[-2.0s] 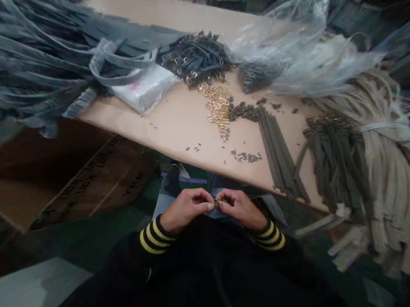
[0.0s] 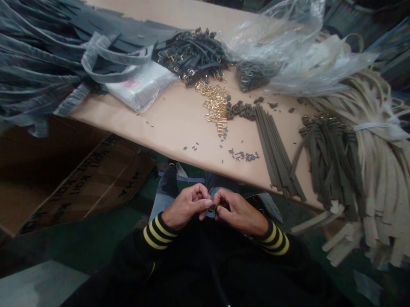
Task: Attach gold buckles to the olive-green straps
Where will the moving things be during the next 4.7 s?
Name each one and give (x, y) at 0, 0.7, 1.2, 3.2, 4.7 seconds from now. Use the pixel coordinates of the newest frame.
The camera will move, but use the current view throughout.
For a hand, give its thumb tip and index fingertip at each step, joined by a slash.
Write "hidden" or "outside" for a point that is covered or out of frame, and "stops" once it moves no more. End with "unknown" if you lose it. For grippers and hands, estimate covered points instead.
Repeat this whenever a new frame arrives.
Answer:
olive-green strap: (215, 208) (217, 216) (213, 210) hidden (207, 197)
gold buckle: (213, 206) (212, 213) (211, 208) hidden (203, 195)
small olive keeper loop: hidden hidden hidden (248, 114) (210, 196)
left hand: (215, 202)/(206, 199) (216, 208)/(205, 202) (215, 209)/(211, 214) unknown
right hand: (216, 208)/(216, 208) (219, 218)/(223, 217) (220, 213)/(217, 213) (249, 117)/(247, 120) (210, 195)/(210, 196)

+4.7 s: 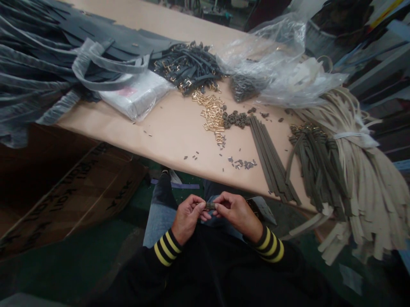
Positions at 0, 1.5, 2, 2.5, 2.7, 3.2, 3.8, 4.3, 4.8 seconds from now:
olive-green strap: (211, 207) (206, 208) (209, 202) (210, 209) (211, 211) (212, 213) (215, 218) stops
gold buckle: (206, 206) (203, 208) (201, 206) (205, 211) (206, 212) (208, 214) (204, 216) (202, 214) (205, 212)
small olive keeper loop: (213, 206) (207, 207) (213, 200) (212, 209) (213, 210) (212, 213) stops
left hand: (207, 203)/(204, 205) (203, 207)/(203, 204) (202, 205)/(201, 202) (205, 210)/(205, 208) (207, 210)/(207, 209) (213, 219)/(210, 217) (212, 218)/(208, 216) (213, 215)/(208, 214) (211, 213)/(211, 215)
right hand: (214, 205)/(213, 206) (206, 209)/(211, 208) (217, 202)/(215, 193) (211, 217)/(210, 209) (210, 218)/(210, 211) (212, 216)/(216, 221) (216, 224)/(213, 217) (219, 223)/(224, 229) (215, 218)/(221, 227)

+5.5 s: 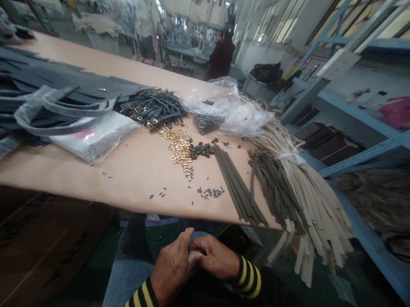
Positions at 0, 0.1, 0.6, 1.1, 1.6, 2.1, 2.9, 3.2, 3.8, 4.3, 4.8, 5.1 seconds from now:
olive-green strap: (192, 248) (198, 235) (292, 178) hidden hidden hidden hidden hidden hidden hidden hidden hidden
olive-green strap: hidden hidden hidden (250, 178) (188, 240) (185, 252) (182, 249) (182, 248) (183, 250) (183, 248) (182, 247) (183, 243)
left hand: (197, 254)/(195, 232) (202, 243)/(200, 221) (190, 191)/(187, 185) (189, 192)/(188, 186) (180, 227)/(180, 237) (183, 244)/(182, 246) (175, 249)/(177, 254) (175, 253)/(177, 242) (174, 244)/(177, 247) (173, 243)/(173, 240) (177, 239)/(176, 236) (178, 236)/(176, 240)
right hand: (187, 258)/(199, 262) (198, 240)/(208, 249) (248, 161)/(248, 161) (238, 160)/(234, 167) (192, 247)/(192, 247) (185, 257)/(187, 256) (189, 259)/(189, 261) (188, 257)/(190, 257) (190, 254)/(186, 253) (190, 255)/(187, 255) (187, 252)/(187, 251) (188, 248)/(185, 247)

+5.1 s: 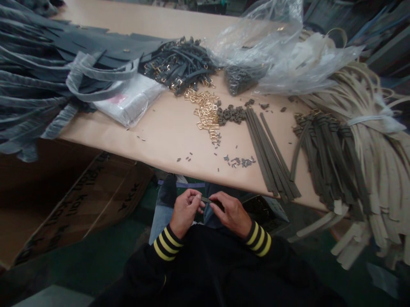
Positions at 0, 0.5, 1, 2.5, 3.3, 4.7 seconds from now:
olive-green strap: (208, 200) (209, 200) (222, 191) (221, 183) (216, 192) (230, 166)
small olive keeper loop: hidden hidden (219, 134) (215, 175) (215, 192) (234, 172)
left hand: (203, 194)/(201, 197) (206, 190)/(205, 200) (219, 140)/(222, 141) (213, 174)/(209, 177) (220, 191)/(215, 198) (206, 131)/(206, 134)
right hand: (212, 205)/(209, 203) (211, 203)/(212, 207) (215, 192)/(216, 198) (224, 188)/(226, 196) (216, 195)/(216, 194) (233, 174)/(234, 179)

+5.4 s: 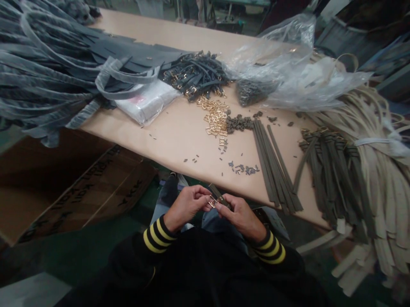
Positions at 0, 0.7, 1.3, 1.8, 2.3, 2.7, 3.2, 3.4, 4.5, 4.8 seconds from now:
olive-green strap: (220, 197) (222, 200) (222, 200) (225, 203) (225, 219) (224, 223) (214, 218) stops
gold buckle: (212, 202) (217, 213) (215, 212) (215, 216) (217, 214) (217, 219) (217, 218) (218, 220) (220, 221) (221, 221)
left hand: (214, 197)/(212, 197) (218, 210)/(216, 211) (218, 211)/(216, 214) (215, 210)/(213, 211) (214, 211)/(214, 210) (217, 216)/(216, 215) (222, 218)/(218, 218) (221, 219)/(216, 216) (219, 218)/(215, 220) (218, 219)/(217, 219)
right hand: (216, 205)/(221, 212) (217, 208)/(227, 218) (215, 207)/(219, 212) (218, 208)/(221, 215) (227, 220)/(233, 233) (226, 225)/(230, 233) (219, 222)/(217, 219) (221, 221)/(220, 222) stops

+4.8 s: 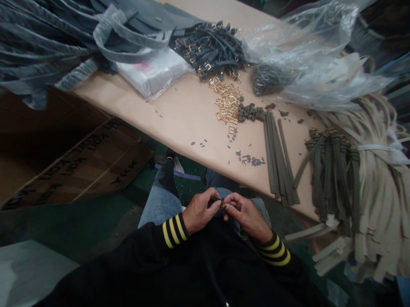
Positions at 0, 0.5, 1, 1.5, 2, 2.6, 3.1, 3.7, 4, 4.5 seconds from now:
olive-green strap: (219, 202) (220, 203) (222, 206) (220, 210) (219, 212) (218, 210) (219, 211) (217, 210) stops
gold buckle: (224, 206) (226, 207) (223, 206) (224, 213) (221, 211) (223, 208) (220, 211) (218, 209) (219, 206) (216, 210)
left hand: (221, 203)/(220, 204) (222, 205)/(224, 207) (219, 206)/(227, 207) (223, 215)/(221, 216) (222, 216)/(217, 214) (221, 210)/(215, 210) (218, 210)/(216, 210) (218, 212)/(214, 212) (218, 207)/(215, 200) (217, 208)/(211, 204)
right hand: (223, 204)/(224, 206) (224, 207)/(225, 209) (225, 206)/(224, 208) (222, 212)/(222, 214) (220, 210)/(219, 213) (221, 208)/(220, 211) (218, 209)/(216, 214) (217, 212)/(214, 214) (217, 208)/(220, 209) (222, 214)/(222, 214)

